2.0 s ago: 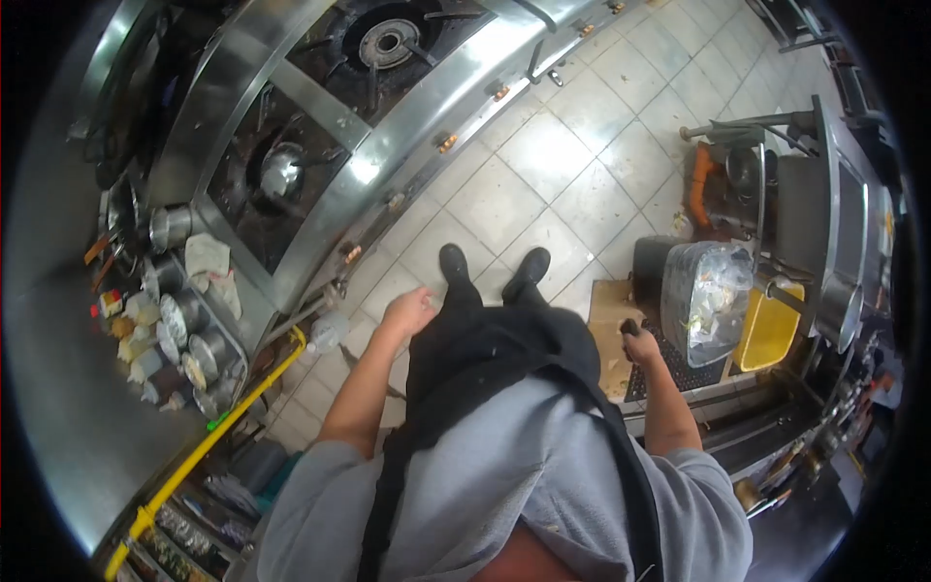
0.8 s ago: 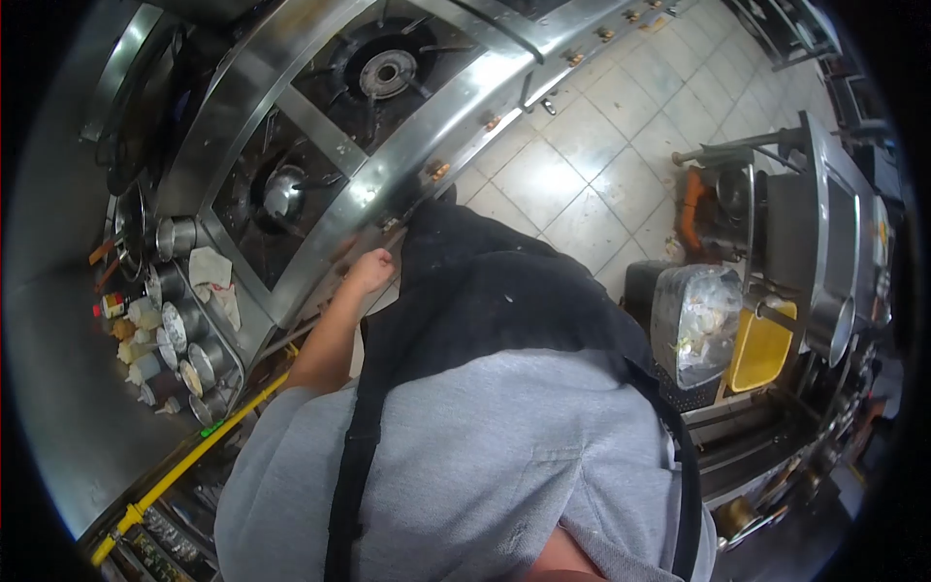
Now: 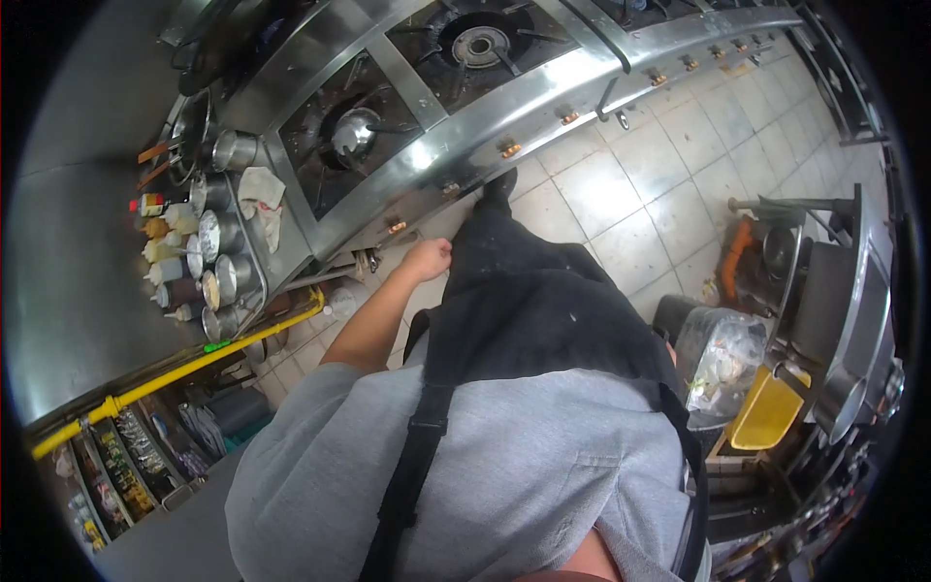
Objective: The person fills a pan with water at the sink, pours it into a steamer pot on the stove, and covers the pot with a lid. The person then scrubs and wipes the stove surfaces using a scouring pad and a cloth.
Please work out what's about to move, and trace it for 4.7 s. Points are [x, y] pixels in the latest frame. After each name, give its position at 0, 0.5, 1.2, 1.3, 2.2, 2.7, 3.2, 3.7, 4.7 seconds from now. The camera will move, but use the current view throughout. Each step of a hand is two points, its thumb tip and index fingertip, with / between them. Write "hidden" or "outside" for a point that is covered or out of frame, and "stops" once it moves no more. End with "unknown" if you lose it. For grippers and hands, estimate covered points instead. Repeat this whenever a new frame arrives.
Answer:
dark gray scouring pad: hidden hidden [690, 370] [668, 387] [671, 444] [672, 442] [674, 439] [648, 418] [697, 455]
light blue sponge: hidden hidden [844, 408] [844, 408] [844, 408] [849, 417] [854, 426] [841, 410] hidden
left hand: [449, 258]/[448, 250] [456, 288]/[455, 276] [577, 159]/[573, 155] [602, 160]/[597, 155] [863, 388]/[871, 385] [831, 394]/[828, 411] [850, 423]/[850, 422] [836, 423]/[837, 428] [724, 451]/[722, 446]
right hand: [652, 340]/[652, 338] [660, 388]/[659, 389] [686, 365]/[683, 372] [663, 385]/[658, 391] [674, 439]/[666, 436] [619, 403]/[612, 400] [680, 431]/[672, 429] [657, 412]/[642, 410] [701, 464]/[694, 453]

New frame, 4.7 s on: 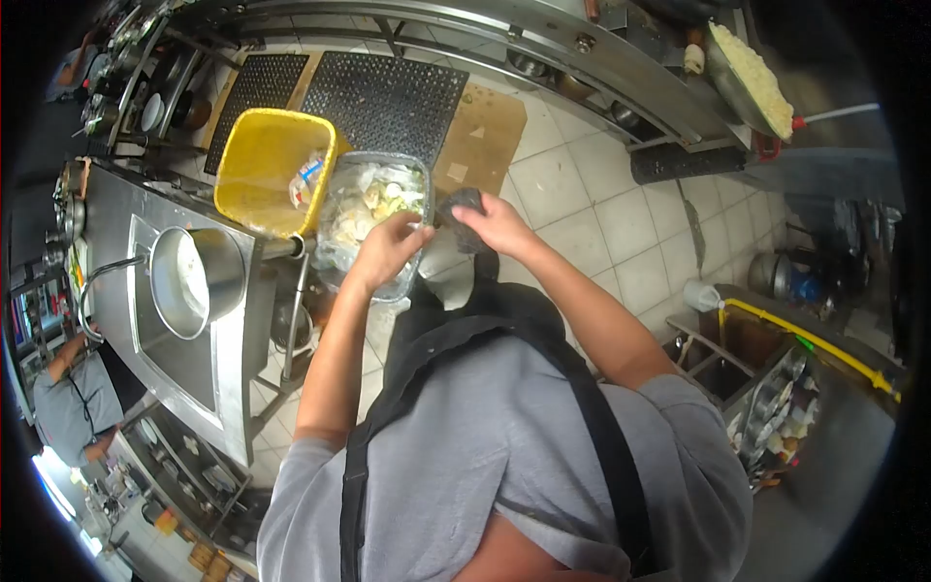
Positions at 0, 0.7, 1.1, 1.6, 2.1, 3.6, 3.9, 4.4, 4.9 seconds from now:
dark gray scouring pad: [463, 215] [460, 142] [477, 138] [476, 133] [481, 126] [488, 128] [487, 128] [488, 129] [490, 135]
left hand: [426, 233]/[416, 223] [464, 149]/[455, 156] [480, 143]/[475, 149] [480, 138]/[476, 142] [484, 132]/[479, 135] [492, 134]/[486, 138] [490, 135]/[484, 138] [491, 136]/[486, 139] [493, 138]/[493, 142]
right hand: [457, 208]/[459, 207] [574, 139]/[581, 145] [539, 108]/[546, 109] [538, 76]/[542, 75] [516, 68]/[516, 67] [538, 75]/[541, 68] [531, 74]/[534, 73] [479, 59]/[481, 53] [494, 130]/[497, 141]

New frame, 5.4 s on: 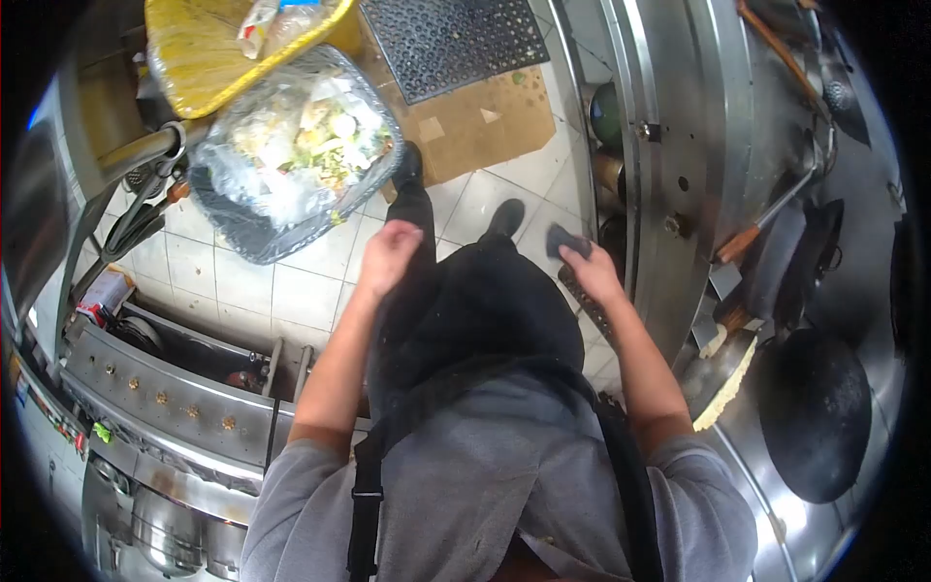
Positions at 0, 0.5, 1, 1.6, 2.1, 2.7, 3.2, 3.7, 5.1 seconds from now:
dark gray scouring pad: [566, 243] [602, 293] [600, 326] [270, 356] hidden hidden hidden hidden [333, 516]
left hand: [415, 235]/[413, 235] [365, 384]/[361, 384] [332, 408]/[329, 405] [311, 428]/[312, 423] [354, 448]/[361, 444] [337, 450]/[344, 445] [370, 448]/[374, 442] [383, 454]/[387, 448] [452, 504]/[454, 499]
right hand: [565, 249]/[569, 243] [600, 297]/[603, 289] [586, 337]/[592, 325] [269, 383]/[278, 325] unknown

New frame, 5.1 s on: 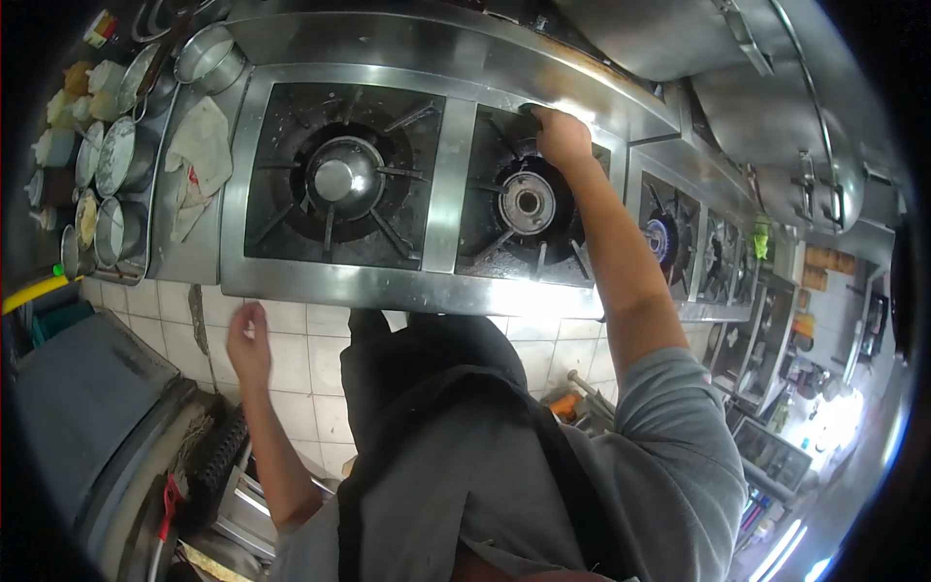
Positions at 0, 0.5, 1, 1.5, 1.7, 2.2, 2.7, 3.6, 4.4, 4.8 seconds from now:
dark gray scouring pad: [531, 113] [595, 141] [297, 78] [357, 115] [609, 109] [621, 84] [537, 47] [649, 94] [657, 105] [494, 39]
white cloth: [199, 156] [201, 129] [177, 202] [187, 196] stops
left hand: [258, 311]/[256, 307] [213, 152]/[189, 130] [174, 214]/[158, 202] [197, 210]/[175, 197] stops
right hand: [543, 131]/[534, 113] [588, 149]/[590, 139] [302, 89]/[305, 90] [370, 154]/[358, 108] [609, 134]/[619, 100] [627, 103]/[619, 82] [552, 66]/[541, 37] [653, 110]/[648, 90] [664, 111]/[658, 99] [508, 68]/[503, 29]

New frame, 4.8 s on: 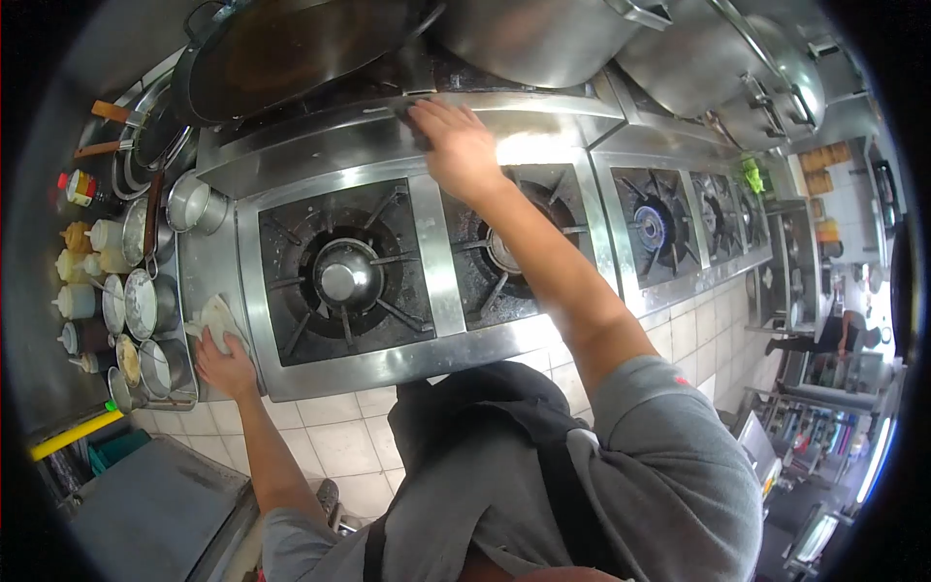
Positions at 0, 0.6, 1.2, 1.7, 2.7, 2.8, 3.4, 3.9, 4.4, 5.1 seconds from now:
dark gray scouring pad: [415, 122] [498, 140] [467, 138] [547, 129] [511, 145] [478, 139] [487, 126] [582, 139] [525, 145] [526, 149]
right hand: [437, 143]/[418, 110] [486, 138]/[508, 127] [450, 139]/[475, 129] [533, 128]/[551, 122] [499, 136]/[510, 134] [456, 141]/[476, 131] [470, 131]/[495, 118] [571, 132]/[581, 133] [521, 142]/[537, 136] [547, 136]/[547, 135]

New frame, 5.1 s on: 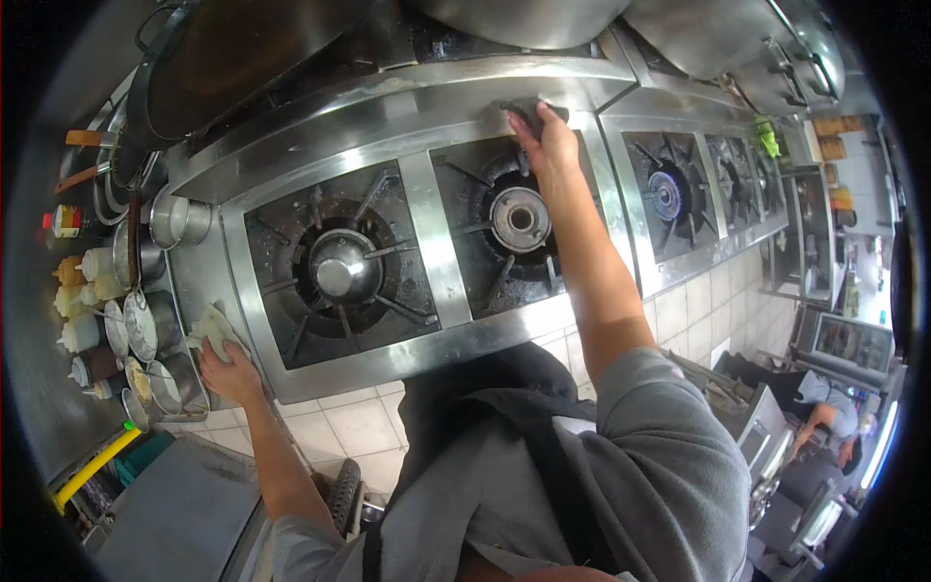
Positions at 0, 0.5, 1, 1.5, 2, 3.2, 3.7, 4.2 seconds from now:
dark gray scouring pad: [527, 118] [532, 119] [489, 113] [415, 89] [521, 68] [644, 95] [506, 127] [533, 129]
right hand: [550, 103]/[550, 101] [543, 108]/[538, 110] [494, 98]/[496, 99] [440, 100]/[410, 73] [532, 85]/[519, 61] [633, 97]/[642, 92] [514, 141]/[510, 123] [545, 138]/[533, 119]

